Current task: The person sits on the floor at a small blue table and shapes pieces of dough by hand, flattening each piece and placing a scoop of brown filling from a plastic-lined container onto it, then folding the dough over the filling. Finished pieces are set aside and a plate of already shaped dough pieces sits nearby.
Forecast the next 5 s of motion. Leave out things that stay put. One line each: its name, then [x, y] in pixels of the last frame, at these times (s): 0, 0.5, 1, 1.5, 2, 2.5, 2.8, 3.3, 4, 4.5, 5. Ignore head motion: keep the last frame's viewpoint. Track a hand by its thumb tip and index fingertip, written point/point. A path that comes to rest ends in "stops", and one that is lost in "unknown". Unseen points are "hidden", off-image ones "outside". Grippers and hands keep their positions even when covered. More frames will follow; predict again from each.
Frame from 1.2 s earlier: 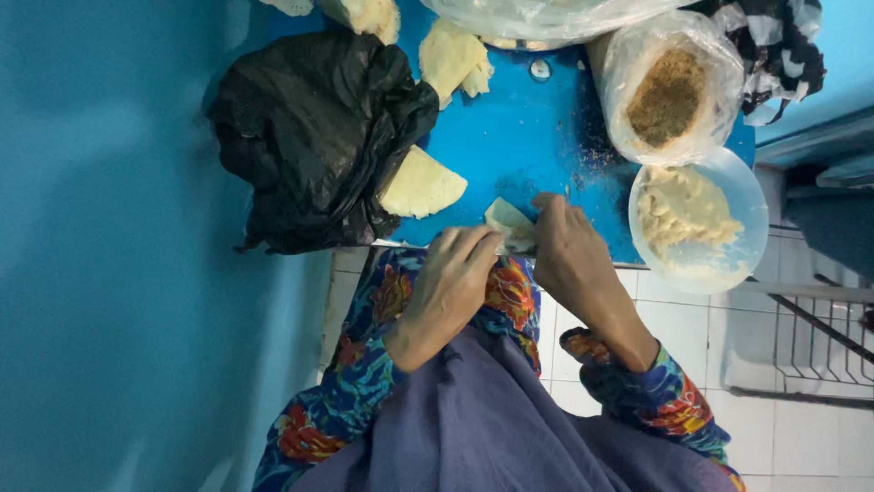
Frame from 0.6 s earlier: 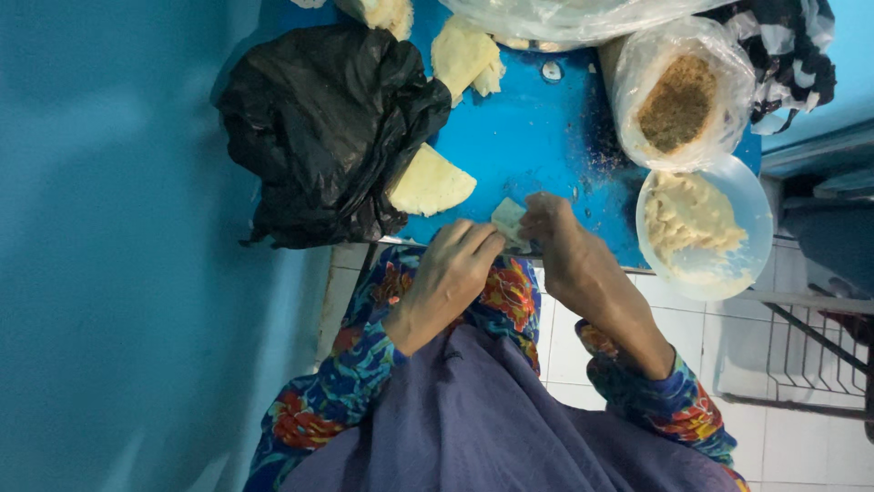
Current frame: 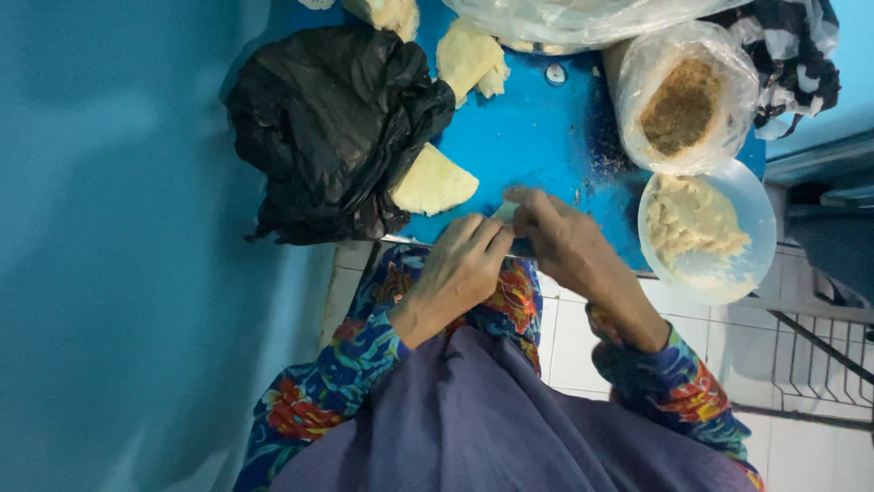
thin dough wrapper with brown filling: [508, 217] [514, 220] [512, 218] [512, 202] outside hidden hidden hidden hidden hidden hidden
thin triangular dough wrapper: hidden hidden hidden hidden [447, 177] [432, 174] [441, 177] [519, 223] [520, 239] stops
left hand: [499, 249]/[505, 237] [498, 219]/[500, 218] [491, 236]/[502, 224] [512, 235]/[504, 181] [443, 206]/[429, 171] [445, 190]/[413, 153] [434, 189]/[414, 154] [502, 264]/[508, 231] [496, 261]/[501, 251] stops
right hand: [524, 228]/[513, 189] [527, 224]/[526, 174] [524, 240]/[527, 188] [518, 249]/[529, 184] [603, 131]/[637, 46] [469, 184]/[466, 109] [471, 158]/[474, 102] [544, 250]/[550, 203] [565, 261]/[552, 197] [569, 252]/[566, 194] [547, 211]/[565, 143]

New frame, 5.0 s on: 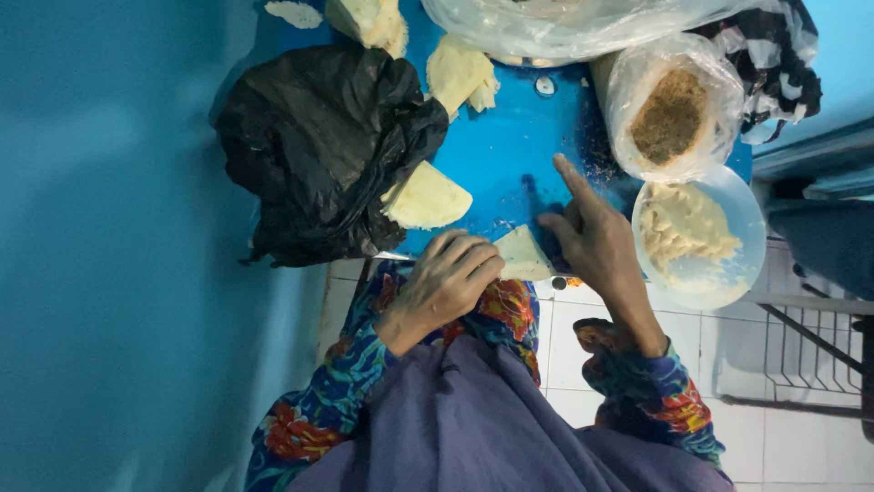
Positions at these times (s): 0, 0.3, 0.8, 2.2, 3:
right hand: [541, 222]/[556, 156] [547, 262]/[521, 227] [533, 286]/[523, 248] [644, 102]/[679, 74] [525, 283]/[538, 254]

